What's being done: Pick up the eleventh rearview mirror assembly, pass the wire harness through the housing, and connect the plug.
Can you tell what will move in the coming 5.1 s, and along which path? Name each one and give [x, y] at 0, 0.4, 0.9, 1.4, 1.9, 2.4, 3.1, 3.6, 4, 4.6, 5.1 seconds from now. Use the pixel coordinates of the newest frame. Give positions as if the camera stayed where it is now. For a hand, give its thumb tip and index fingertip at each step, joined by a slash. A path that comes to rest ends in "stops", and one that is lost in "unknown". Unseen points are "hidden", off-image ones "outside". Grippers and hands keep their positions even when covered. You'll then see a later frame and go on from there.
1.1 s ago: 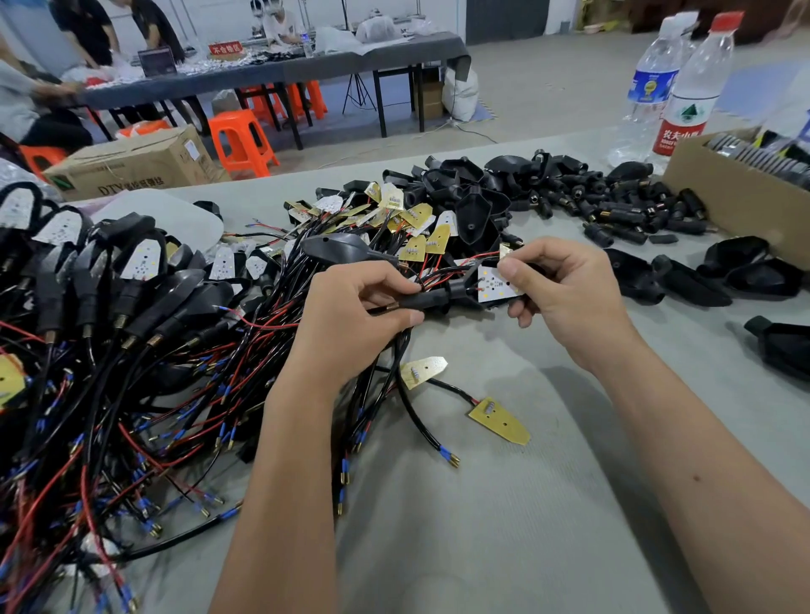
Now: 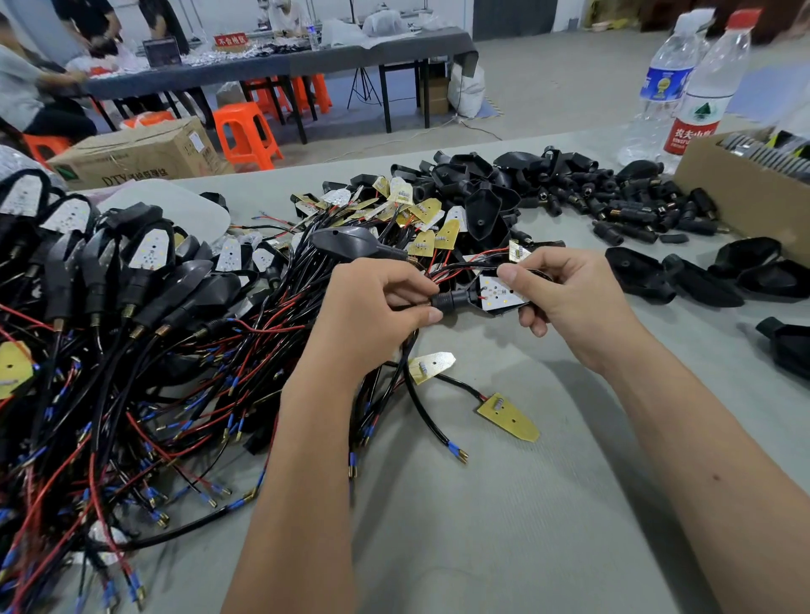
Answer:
black mirror housing assembly with white LED board and wire harness: [497, 291] [496, 297] [517, 256] [525, 253] [562, 254] [551, 297] [508, 307] [517, 297] [284, 250] [72, 233] [96, 250]
left hand: [436, 316]/[434, 293] [440, 319]/[438, 300] [431, 302]/[433, 309] [449, 288]/[444, 301] [352, 309]/[352, 329] [371, 297]/[376, 306] [302, 258]/[310, 262] [277, 257]/[281, 254] [1, 244]/[35, 249] outside [3, 284]/[57, 326]
right hand: [498, 268]/[510, 286] [499, 268]/[515, 291] [492, 270]/[490, 249] [487, 266]/[486, 258] [533, 252]/[545, 253] [405, 332]/[398, 321] [461, 312]/[464, 305] [480, 307]/[476, 289] [266, 260]/[256, 244] [87, 325]/[76, 262] [89, 354]/[115, 297]

